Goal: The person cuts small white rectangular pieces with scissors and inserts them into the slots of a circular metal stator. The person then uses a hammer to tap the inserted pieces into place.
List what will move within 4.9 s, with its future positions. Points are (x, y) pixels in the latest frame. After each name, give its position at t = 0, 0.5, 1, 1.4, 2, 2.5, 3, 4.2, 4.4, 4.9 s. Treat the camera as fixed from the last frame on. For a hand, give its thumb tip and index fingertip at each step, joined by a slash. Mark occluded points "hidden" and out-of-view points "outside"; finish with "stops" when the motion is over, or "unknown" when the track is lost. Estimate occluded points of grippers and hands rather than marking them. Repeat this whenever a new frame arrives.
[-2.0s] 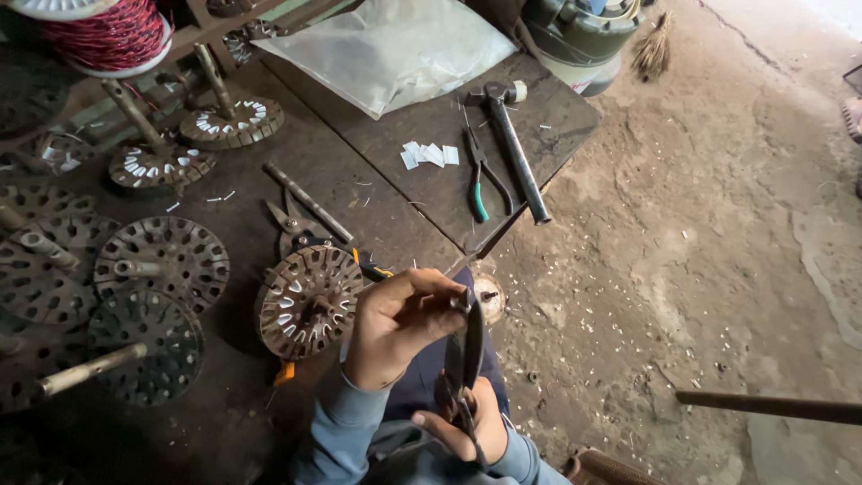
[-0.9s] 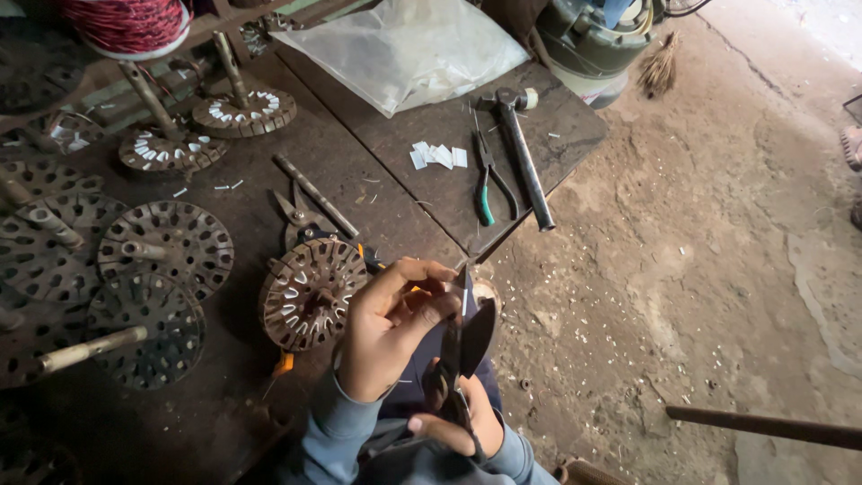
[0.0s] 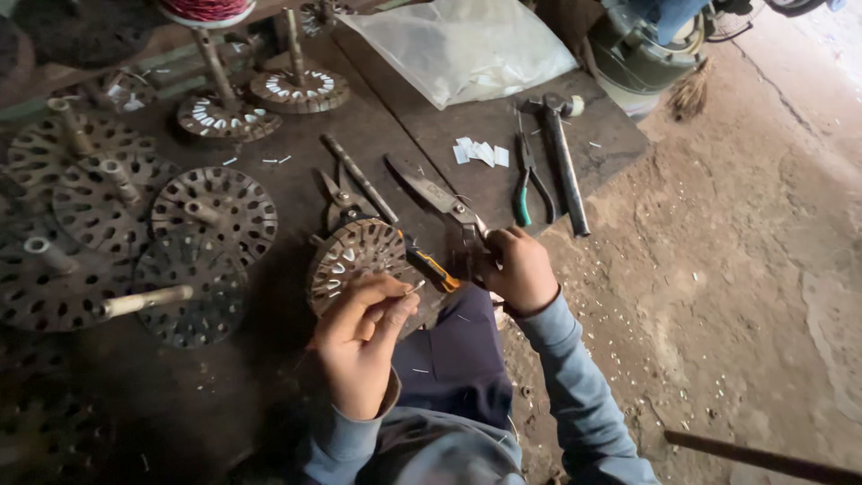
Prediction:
large metal scissors: (462, 212) (446, 205) (446, 205) (446, 205) (446, 205) (446, 205) (446, 205) (499, 272) (501, 319) (571, 386)
slotted metal stator with white inserts: (358, 265) (358, 265) (358, 265) (358, 265) (340, 260) (351, 265) (358, 268) (351, 276) stops
small white insulation piece: (416, 287) (420, 308) (409, 325) (390, 337) (362, 247) (357, 249) (352, 250) hidden hidden hidden
left hand: (412, 302)/(404, 291) (407, 320)/(407, 307) (403, 332)/(400, 337) (390, 339)/(372, 350) (318, 248)/(299, 221) (325, 253)/(323, 232) (353, 252)/(334, 224) (482, 174)/(470, 152) (492, 238)/(471, 197) (519, 262)/(519, 253)
right hand: (478, 252)/(485, 239) (435, 320)/(432, 308) (432, 325)/(428, 318) (405, 341)/(399, 326) (372, 257)/(376, 250) (356, 243)/(370, 228) (365, 250)/(376, 221) (514, 315)/(518, 295) (523, 372)/(525, 360) (546, 416)/(535, 414)

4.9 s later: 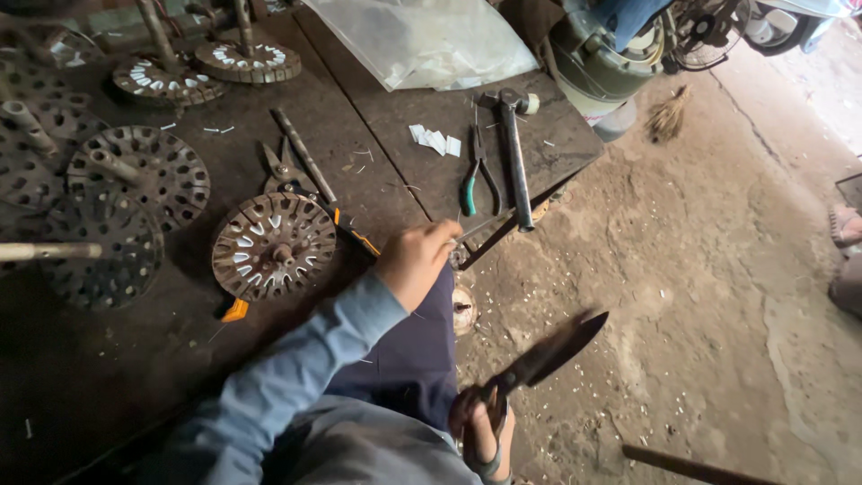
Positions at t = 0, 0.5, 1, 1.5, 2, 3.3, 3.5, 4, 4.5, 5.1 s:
large metal scissors: (509, 381) (441, 305) (437, 315) (442, 324) (403, 338) (392, 348) (392, 352) (374, 355) (381, 362) (391, 362)
small white insulation piece: hidden (416, 265) (402, 273) (384, 271) (313, 230) (368, 255) (365, 254) (320, 239) (345, 243) (363, 261)
left hand: (455, 247)/(455, 238) (416, 276)/(419, 261) (394, 293)/(392, 274) (382, 279)/(379, 268) (330, 247)/(322, 222) (359, 269)/(364, 243) (358, 274)/(359, 251) (324, 248)/(325, 230) (336, 251)/(336, 230) (348, 274)/(343, 252)
right hand: (477, 408)/(468, 406) (406, 349)/(444, 289) (421, 329)/(444, 336) (409, 349)/(421, 347) (379, 376)/(393, 370) (351, 394)/(387, 392) (354, 393)/(390, 398) (348, 403)/(355, 386) (347, 415)/(361, 389) (359, 403)/(384, 403)

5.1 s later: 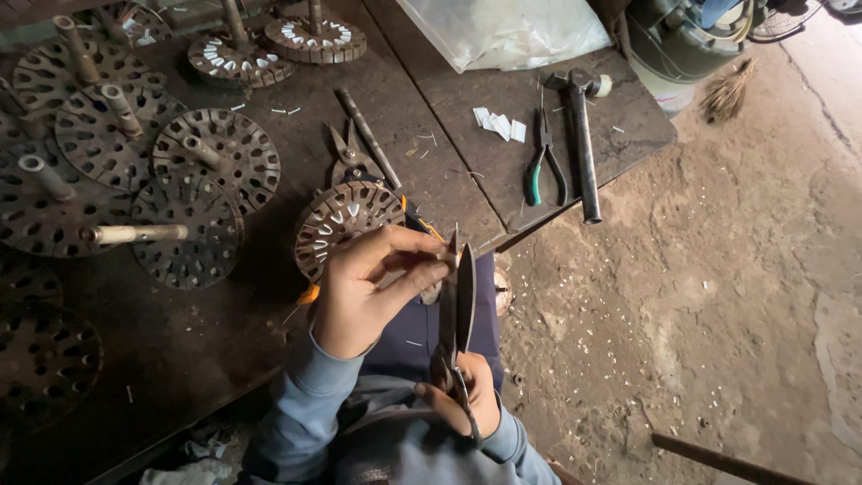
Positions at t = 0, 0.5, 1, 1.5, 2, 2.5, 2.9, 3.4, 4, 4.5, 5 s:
large metal scissors: (454, 350) (428, 337) (460, 182) (452, 175) (452, 175) (452, 175) (452, 175) (452, 175) (452, 175) (452, 175) (460, 178)
small white insulation piece: (451, 257) (398, 239) (337, 254) (347, 288) (451, 312) (424, 318) (377, 211) (344, 216) hidden hidden hidden
left hand: (436, 269)/(432, 248) (388, 245)/(383, 220) (330, 270)/(322, 254) (330, 287)/(327, 277) (449, 316)/(444, 321) (420, 311)/(401, 316) (350, 189)/(331, 168) (323, 223)/(317, 199) (331, 226)/(307, 203) (340, 226)/(316, 198) (406, 226)/(390, 205)
right hand: (424, 389)/(449, 390) (411, 383)/(426, 381) (469, 226)/(477, 212) (367, 301)/(364, 286) (469, 311)/(463, 301) (439, 327)/(435, 312) (383, 225)/(394, 223) (344, 231)/(357, 204) (344, 215)/(346, 182) (359, 219)/(361, 184) (484, 240)/(489, 207)

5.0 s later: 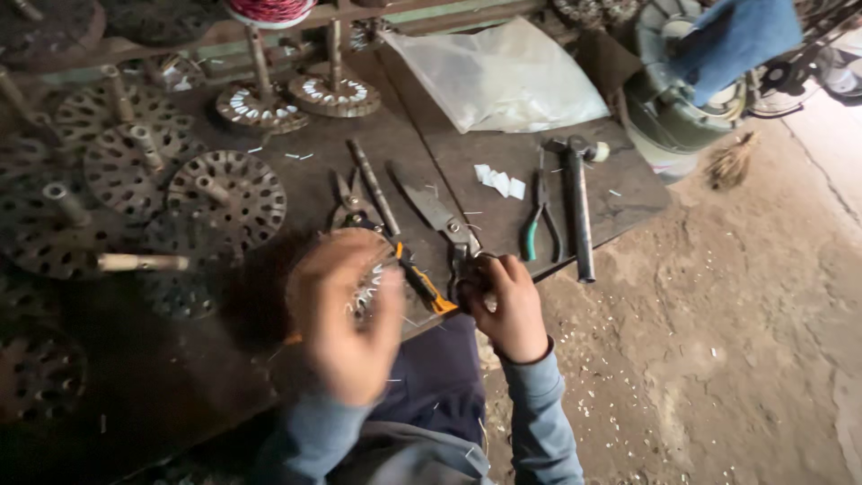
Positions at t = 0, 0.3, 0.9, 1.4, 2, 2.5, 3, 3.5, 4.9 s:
large metal scissors: (455, 229) (475, 267) (492, 343) (499, 375) (472, 329) (450, 352) (385, 417) (369, 417) (374, 412)
small white insulation piece: hidden hidden hidden (497, 246) (439, 287) (360, 348) (289, 403) (276, 388) (297, 351)
left hand: (389, 274)/(373, 254) (526, 193)/(533, 187) (530, 181)/(534, 178) (495, 238)/(499, 231) (432, 300)/(434, 283) (400, 328)/(402, 310) (301, 415)/(291, 389) (287, 396)/(272, 390) (294, 357)/(290, 349)
right hand: (473, 291)/(480, 259) (489, 309)/(497, 275) (482, 391)/(491, 385) (475, 422)/(475, 413) (435, 387)/(467, 325) (433, 384)/(458, 383) (376, 463)/(391, 455) (361, 468)/(360, 445) (365, 457)/(370, 436)

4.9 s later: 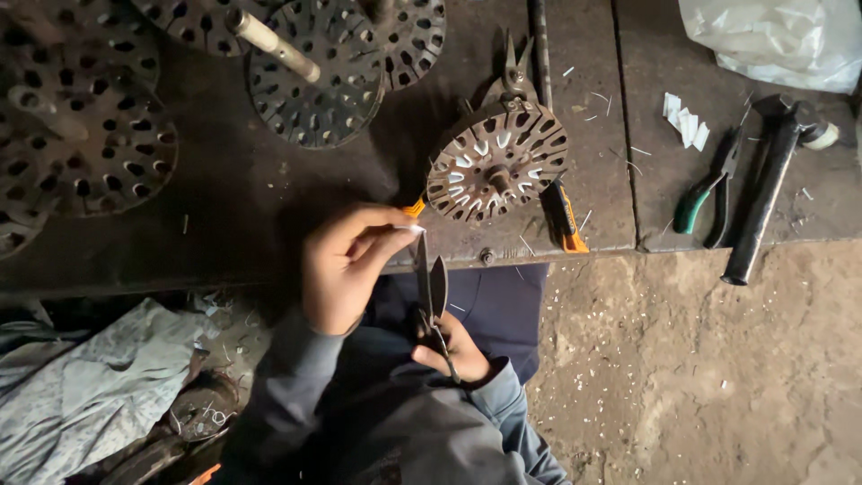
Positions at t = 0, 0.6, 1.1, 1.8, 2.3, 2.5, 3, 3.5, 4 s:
small white insulation piece: (411, 229) (424, 245) (424, 243) (423, 245) (389, 236) (415, 259) (421, 241) (426, 246) (426, 249)
left hand: (406, 234)/(404, 223) (407, 238)/(415, 230) (407, 235)/(413, 226) (408, 240)/(416, 232) (388, 243)/(398, 219) (418, 265)/(407, 245) (406, 243)/(410, 230) (413, 241)/(412, 229) (413, 246)/(411, 236)
right hand: (415, 357)/(423, 339) (402, 343)/(430, 341) (399, 338)/(420, 337) (409, 337)/(417, 338) (403, 344)/(426, 342) (403, 345)/(426, 341) (403, 345)/(427, 342) (401, 346)/(426, 340) (415, 347)/(425, 346)

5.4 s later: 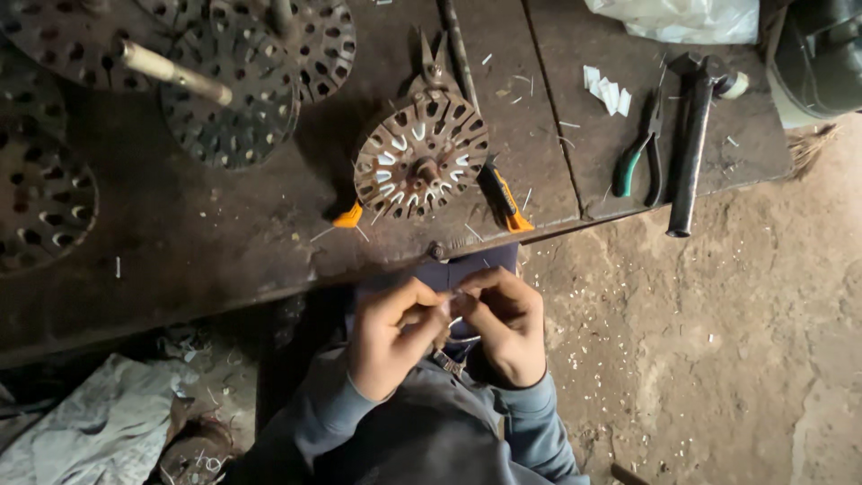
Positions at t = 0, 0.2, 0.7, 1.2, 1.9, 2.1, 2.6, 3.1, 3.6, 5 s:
large metal scissors: (439, 357) (439, 357) (439, 357) (439, 357) (439, 357) (439, 357) (435, 352) (433, 349) (453, 354) (387, 325)
small white insulation piece: (451, 303) (438, 291) (432, 185) hidden hidden hidden hidden hidden hidden hidden
small white insulation piece: hidden hidden hidden hidden hidden hidden hidden hidden (627, 99) (337, 268)
left hand: (447, 307)/(444, 309) (431, 296)/(423, 302) (403, 187)/(395, 184) (403, 92)/(423, 78) (435, 131)/(428, 82) (445, 139)/(431, 93) (542, 188)/(551, 165) (634, 74)/(634, 78) (631, 111)/(646, 87) (341, 278)/(328, 244)
right hand: (463, 301)/(463, 291) (448, 289)/(446, 285) (442, 201)/(453, 191) (434, 134)/(456, 108) (451, 126)/(473, 97) (476, 138)/(491, 102) (467, 364)/(465, 334) (457, 361)/(466, 339) (474, 382)/(487, 359) (367, 371)/(377, 321)

